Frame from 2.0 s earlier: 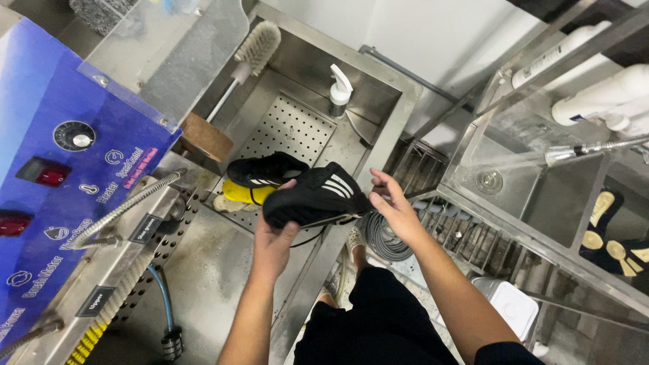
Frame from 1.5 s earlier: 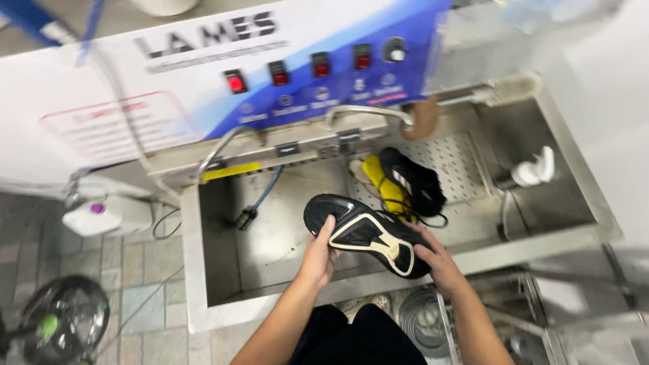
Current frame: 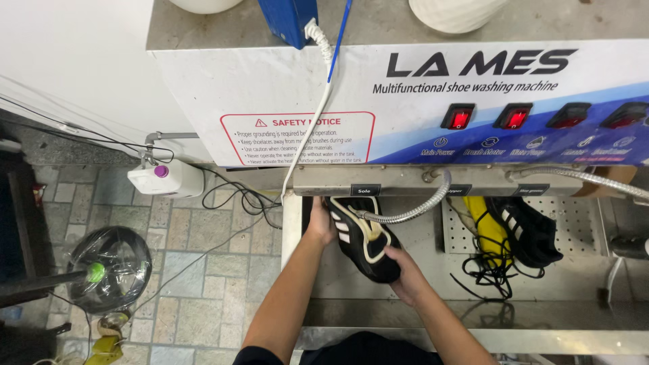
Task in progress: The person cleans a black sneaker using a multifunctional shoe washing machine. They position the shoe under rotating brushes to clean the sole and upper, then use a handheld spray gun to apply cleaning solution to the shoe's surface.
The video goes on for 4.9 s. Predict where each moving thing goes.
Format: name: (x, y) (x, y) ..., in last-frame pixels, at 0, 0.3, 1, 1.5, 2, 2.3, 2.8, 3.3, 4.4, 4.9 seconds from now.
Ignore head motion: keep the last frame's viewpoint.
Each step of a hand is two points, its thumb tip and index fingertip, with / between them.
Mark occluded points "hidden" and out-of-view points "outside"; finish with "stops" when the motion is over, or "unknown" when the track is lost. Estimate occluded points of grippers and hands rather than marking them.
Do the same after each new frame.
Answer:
black sneaker with white stripes: (365, 239) (359, 226) (368, 247) (358, 228) (361, 227) (356, 225) (412, 217) (411, 221) (438, 265) (438, 272)
left hand: (316, 188)/(344, 186) (322, 181)/(338, 185) (333, 198)/(349, 197) (324, 183)/(343, 184) (330, 189)/(344, 189) (326, 186)/(342, 187) (372, 180)/(398, 181) (377, 179)/(397, 179) (398, 236)/(402, 228) (415, 256)/(413, 250)
right hand: (386, 250)/(378, 235) (374, 218)/(365, 217) (392, 268)/(378, 243) (390, 218)/(361, 218) (396, 219)/(365, 221) (390, 220)/(358, 220) (446, 219)/(415, 208) (444, 220)/(417, 214) (486, 291)/(446, 286) (482, 296)/(444, 297)

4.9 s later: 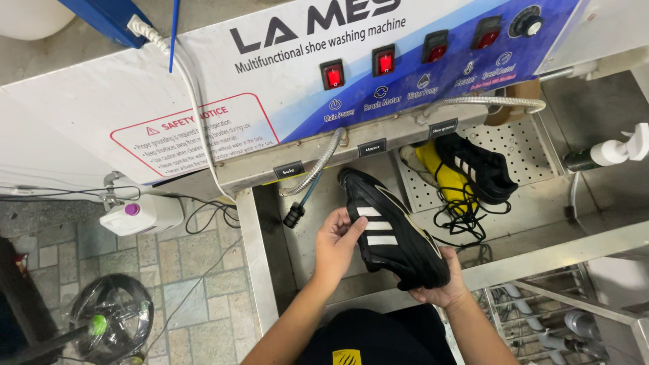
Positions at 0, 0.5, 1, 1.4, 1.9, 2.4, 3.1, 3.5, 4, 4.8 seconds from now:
black sneaker with white stripes: (393, 231) (386, 225) (387, 219) (396, 221) (392, 223) (364, 195) (364, 213) (374, 221) (364, 216) (365, 210)
left hand: (362, 220)/(361, 215) (378, 232)/(370, 223) (375, 214)/(371, 208) (379, 226)/(382, 207) (376, 226)/(377, 203) (335, 173)/(339, 166) (366, 226)/(344, 195) (330, 243)/(327, 202) (285, 222)/(281, 199) (311, 225)/(302, 210)
right hand: (444, 244)/(409, 254) (393, 269)/(398, 223) (391, 260)/(397, 221) (404, 258)/(405, 222) (399, 256)/(401, 226) (393, 189)/(365, 189) (402, 206)/(371, 218) (431, 215)/(400, 195) (449, 217)/(422, 183) (442, 215)/(424, 182)

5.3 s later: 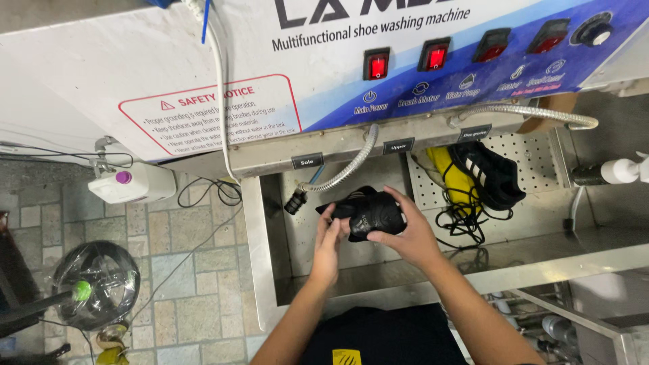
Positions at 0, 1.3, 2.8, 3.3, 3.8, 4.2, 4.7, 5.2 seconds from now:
black sneaker with white stripes: (369, 213) (387, 230) (122, 348) outside (214, 306) (244, 263) (251, 256) (248, 257)
blue spray gun with white bottle: (160, 3) hidden hidden (146, 189) (386, 245) (397, 248) (374, 254) (369, 249)
left hand: (336, 223)/(338, 210) (383, 277)/(337, 230) outside outside (230, 340)/(171, 363) (261, 301)/(212, 310) (267, 292)/(221, 300) (265, 302)/(217, 300)
right hand: (368, 241)/(382, 190) (418, 199)/(409, 185) unknown

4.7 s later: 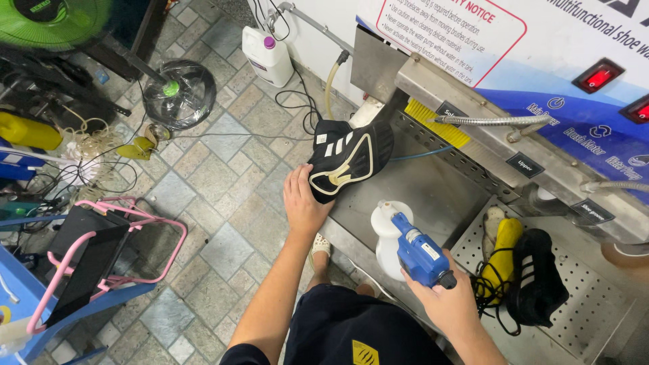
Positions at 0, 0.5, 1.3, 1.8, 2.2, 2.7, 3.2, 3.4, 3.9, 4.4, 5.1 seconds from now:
black sneaker with white stripes: (350, 159) (351, 156) (344, 151) (330, 130) (321, 133) (318, 134) (317, 133) (315, 133) (333, 136) (344, 137) (334, 140)
blue spray gun with white bottle: (416, 251) (414, 243) (397, 250) (417, 247) (412, 246) (400, 237) (393, 244) (396, 242) (443, 266) (439, 284) (444, 278)
left hand: (331, 194)/(308, 165) (327, 198)/(309, 162) (324, 192)/(305, 150) (315, 168)/(291, 137) (300, 161)/(289, 146) (300, 165)/(289, 149) (299, 165)/(289, 150) (292, 162)/(288, 151) (323, 168)/(340, 164) (347, 163)/(357, 159) (339, 163)/(350, 161)
right hand: (405, 273)/(423, 257) (404, 264)/(424, 249) (390, 274)/(407, 256) (403, 273)/(411, 263) (399, 272)/(407, 257) (388, 264)/(402, 243) (383, 269)/(395, 248) (388, 269)/(398, 252) (426, 288)/(431, 277) (425, 309)/(445, 284) (429, 303)/(437, 293)

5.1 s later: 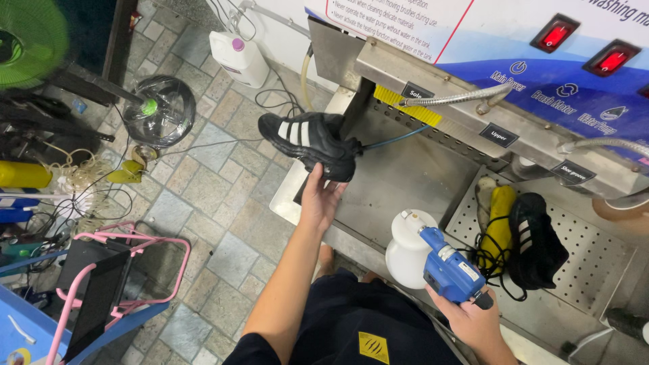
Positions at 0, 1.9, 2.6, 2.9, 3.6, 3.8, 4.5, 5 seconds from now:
black sneaker with white stripes: (309, 143) (345, 161) (402, 212) (408, 216) (379, 166) (375, 154) (386, 168) (390, 169)
left hand: (318, 166)/(331, 160) (338, 202)/(336, 178) (376, 201)/(381, 183) (393, 186)/(403, 176) (374, 121)/(377, 124) (366, 111)/(376, 121) (375, 138)/(383, 127) (374, 141)/(380, 122)

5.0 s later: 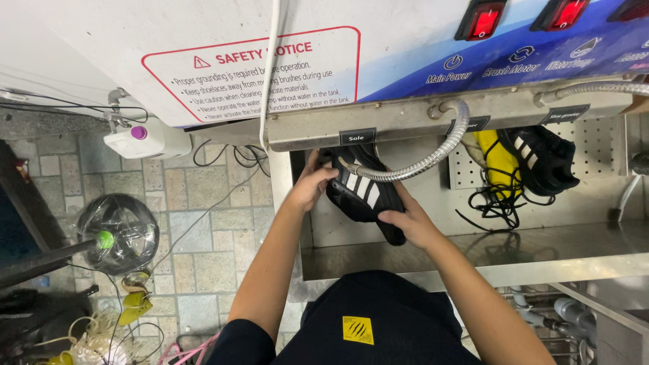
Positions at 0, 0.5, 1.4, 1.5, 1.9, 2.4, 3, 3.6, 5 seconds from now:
black sneaker with white stripes: (365, 191) (368, 199) (365, 190) (367, 184) (376, 198) (383, 200) (369, 177) (368, 188) (341, 190)
left hand: (334, 173)/(326, 145) (350, 175)/(334, 155) (343, 158)/(330, 141) (341, 149)/(331, 136) (353, 178)/(340, 153) (335, 164)/(341, 159) (317, 131)/(336, 124) (314, 144)/(339, 135) (358, 234)/(325, 199)
right hand: (381, 218)/(388, 173) (393, 237)/(394, 189) (387, 217)/(392, 177) (385, 204)/(385, 171) (405, 239)/(405, 186) (407, 243)/(429, 193) (378, 187)/(391, 161) (375, 224)/(399, 184) (363, 131)/(351, 138)

